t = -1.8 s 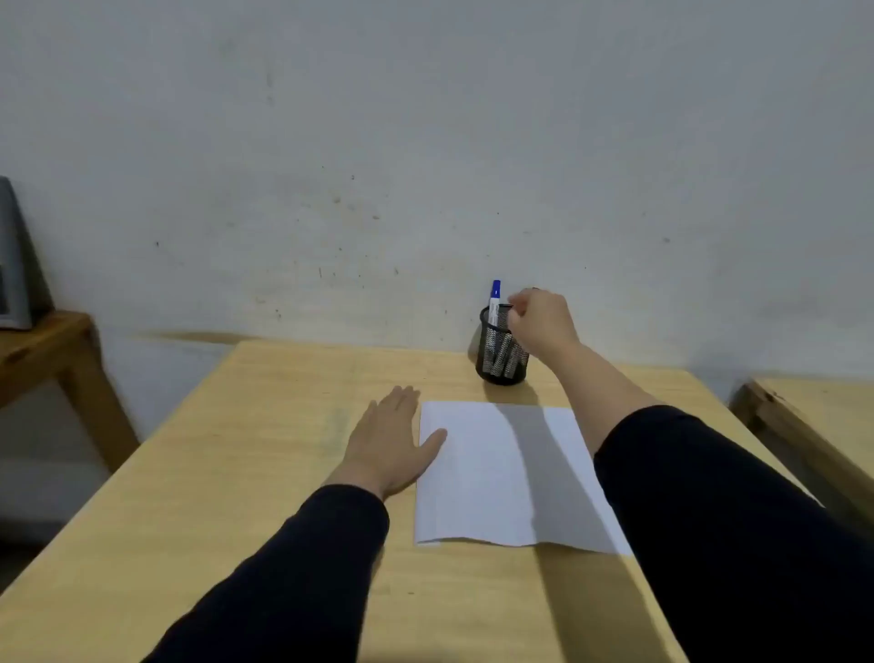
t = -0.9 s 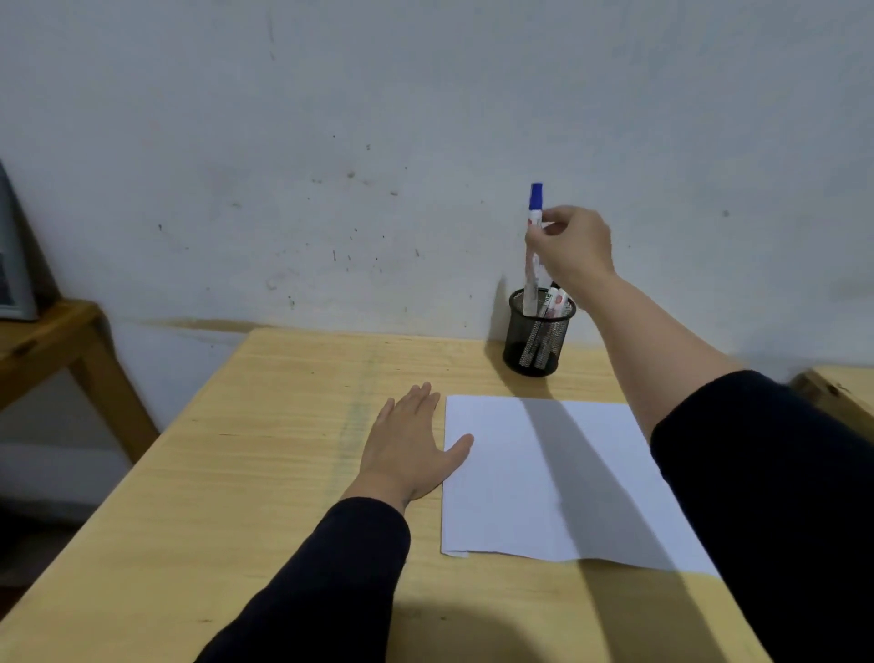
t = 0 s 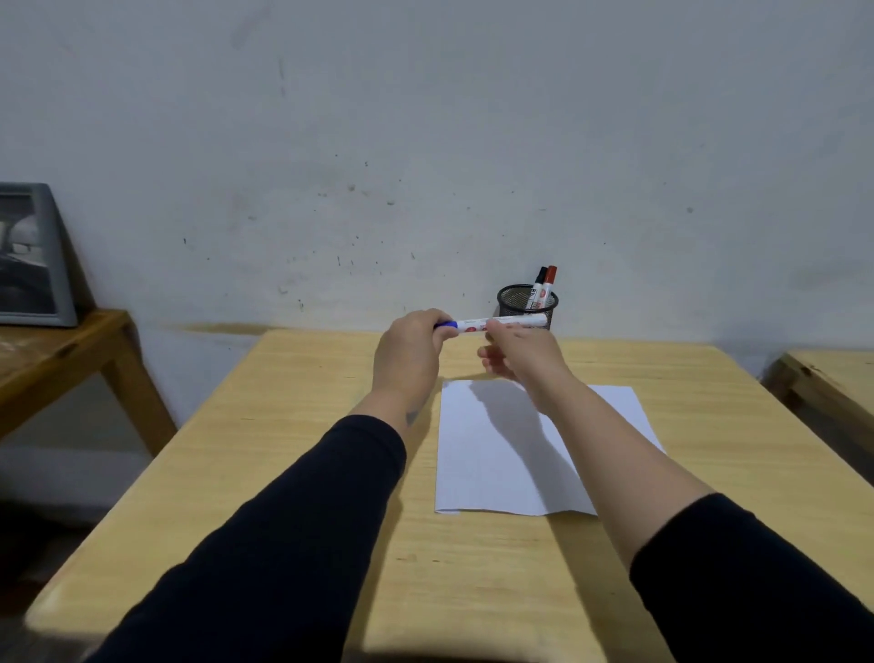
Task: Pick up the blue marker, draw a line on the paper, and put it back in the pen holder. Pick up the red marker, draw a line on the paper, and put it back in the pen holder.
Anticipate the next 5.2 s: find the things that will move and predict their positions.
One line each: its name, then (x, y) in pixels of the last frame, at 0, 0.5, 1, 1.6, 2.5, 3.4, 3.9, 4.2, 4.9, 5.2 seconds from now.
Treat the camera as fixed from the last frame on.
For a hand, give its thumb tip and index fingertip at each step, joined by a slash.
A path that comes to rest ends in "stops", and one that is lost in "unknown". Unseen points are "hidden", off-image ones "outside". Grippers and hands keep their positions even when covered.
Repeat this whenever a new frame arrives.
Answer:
blue marker: (492, 324) (531, 330) (484, 344) (484, 351) (512, 340) (529, 332) (527, 306) (549, 238) (508, 300) (508, 300)
blue marker cap: (447, 325) (429, 368) (426, 383) (426, 383) (423, 371) (473, 340) (496, 303) (535, 208) (509, 269) (509, 269)
left hand: (446, 322)/(456, 328) (435, 369)/(440, 369) (451, 393)/(418, 364) (450, 394)/(417, 363) (427, 373)/(433, 367) (474, 347)/(483, 348) (495, 305)/(501, 308) (524, 303)/(488, 268) (539, 323)/(515, 290) (538, 324)/(513, 289)
right hand: (490, 323)/(482, 339) (511, 320)/(506, 340) (454, 332)/(446, 348) (456, 353)/(454, 374) (479, 345)/(481, 345) (494, 339)/(495, 333) (525, 305)/(518, 300) (543, 232)/(545, 229) (535, 261)/(545, 254) (537, 289)/(542, 298)

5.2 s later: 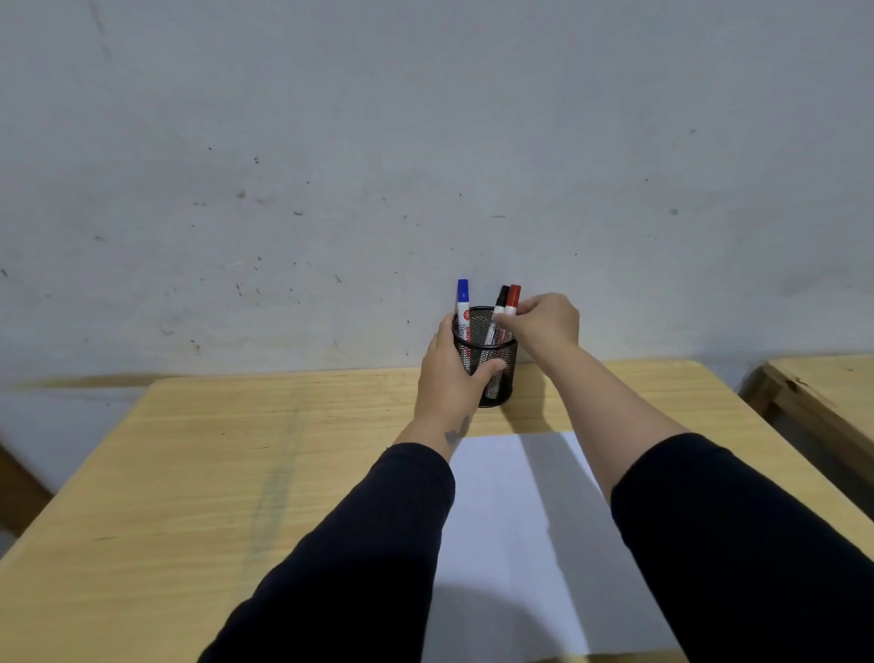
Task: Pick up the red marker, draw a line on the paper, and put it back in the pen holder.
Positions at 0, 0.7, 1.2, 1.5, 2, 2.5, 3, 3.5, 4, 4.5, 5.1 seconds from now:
red marker: (507, 332) (543, 290) (471, 412) (456, 382) (460, 406) (453, 399) (441, 406) (434, 407) (454, 392) (502, 376) (523, 383)
red marker cap: (513, 295) (537, 225) (438, 394) (400, 390) (398, 424) (365, 467) (360, 464) (360, 465) (357, 467) (400, 416) (446, 408)
left hand: (502, 359)/(469, 315) (501, 355)/(436, 297) (442, 391)/(442, 377) (399, 378)/(405, 375) (401, 418)/(415, 426) (378, 461)/(369, 441) (399, 472)/(357, 421) (400, 472)/(358, 422) (369, 459)/(361, 434) (410, 409)/(418, 403) (447, 403)/(459, 398)
right hand: (499, 315)/(505, 325) (526, 252)/(531, 245) (459, 390)/(462, 367) (458, 367)/(457, 398) (428, 384)/(426, 396) (419, 385)/(427, 400) (417, 403)/(416, 437) (407, 412)/(407, 442) (427, 385)/(418, 400) (463, 377)/(458, 377) (476, 386)/(477, 379)

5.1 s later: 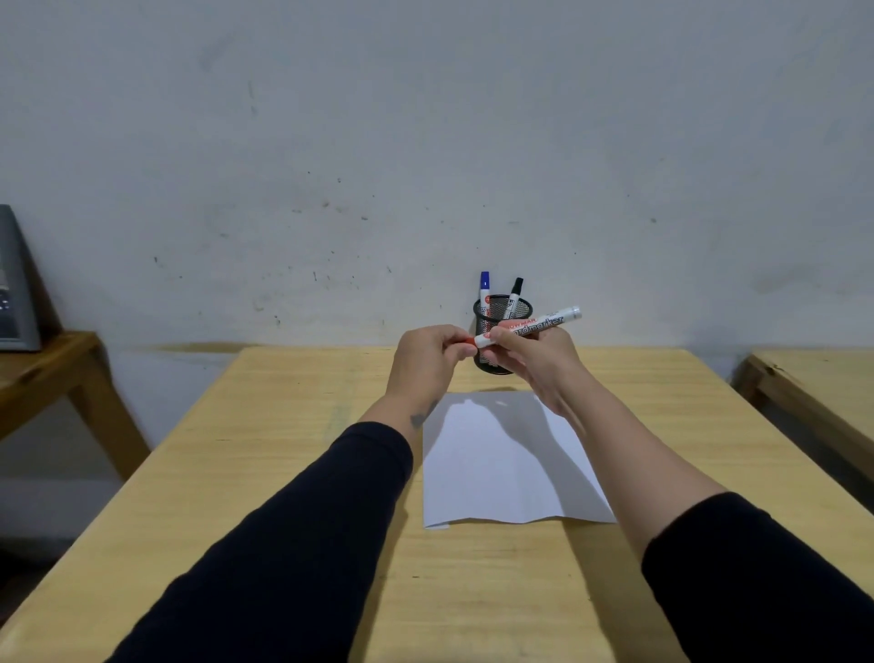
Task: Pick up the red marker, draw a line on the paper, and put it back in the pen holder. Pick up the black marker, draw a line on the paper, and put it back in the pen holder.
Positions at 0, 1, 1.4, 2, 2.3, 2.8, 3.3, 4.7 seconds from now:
red marker: (523, 329) (529, 259) (522, 308) (511, 313) stops
black marker: (508, 313) (508, 313) (508, 313) (504, 304) (512, 242) (526, 266) (501, 317) (469, 359)
red marker cap: (468, 342) (546, 214) (529, 280) (517, 278) stops
black marker cap: (518, 286) (518, 286) (518, 286) (514, 276) (522, 208) (518, 230) (471, 312) (409, 403)
left hand: (469, 349)/(478, 345) (514, 317)/(465, 285) (526, 328)/(497, 306) (521, 331)/(493, 303) (521, 332)/(493, 305) (486, 270)/(465, 229) (467, 306)/(473, 309) (436, 408)/(398, 378)
right hand: (490, 335)/(491, 331) (535, 243)/(540, 234) (523, 307)/(518, 302) (506, 288)/(508, 290) (514, 218)/(517, 213) (518, 242)/(516, 235) (485, 316)/(484, 304) (444, 362)/(441, 370)

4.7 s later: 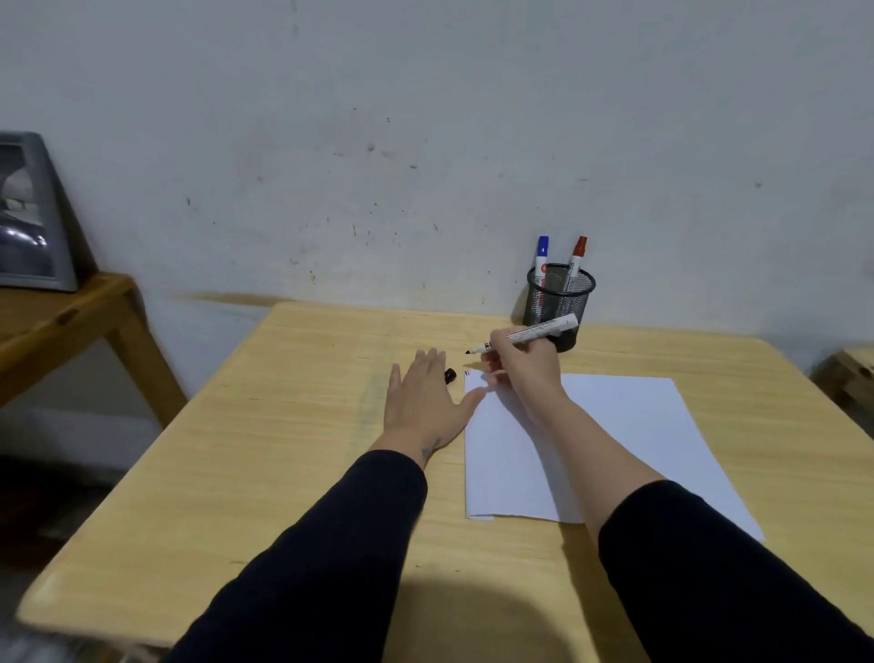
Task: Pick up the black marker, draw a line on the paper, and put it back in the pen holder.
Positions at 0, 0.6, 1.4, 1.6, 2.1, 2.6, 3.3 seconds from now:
black marker: (523, 335) (513, 334) (550, 318) (576, 298) (670, 274) (643, 286) (622, 198)
black marker cap: (449, 376) (450, 376) (445, 375) (475, 319) (550, 285) (540, 295) (606, 165)
left hand: (480, 385)/(439, 347) (479, 385)/(439, 348) (450, 376)/(451, 374) (480, 328)/(486, 319) (545, 293)/(550, 283) (538, 300)/(543, 296) (570, 296)/(527, 254)
right hand: (493, 336)/(489, 344) (491, 346)/(490, 372) (512, 320)/(510, 326) (527, 298)/(528, 300) (578, 272)/(582, 271) (567, 286)/(563, 313) (594, 205)/(598, 193)

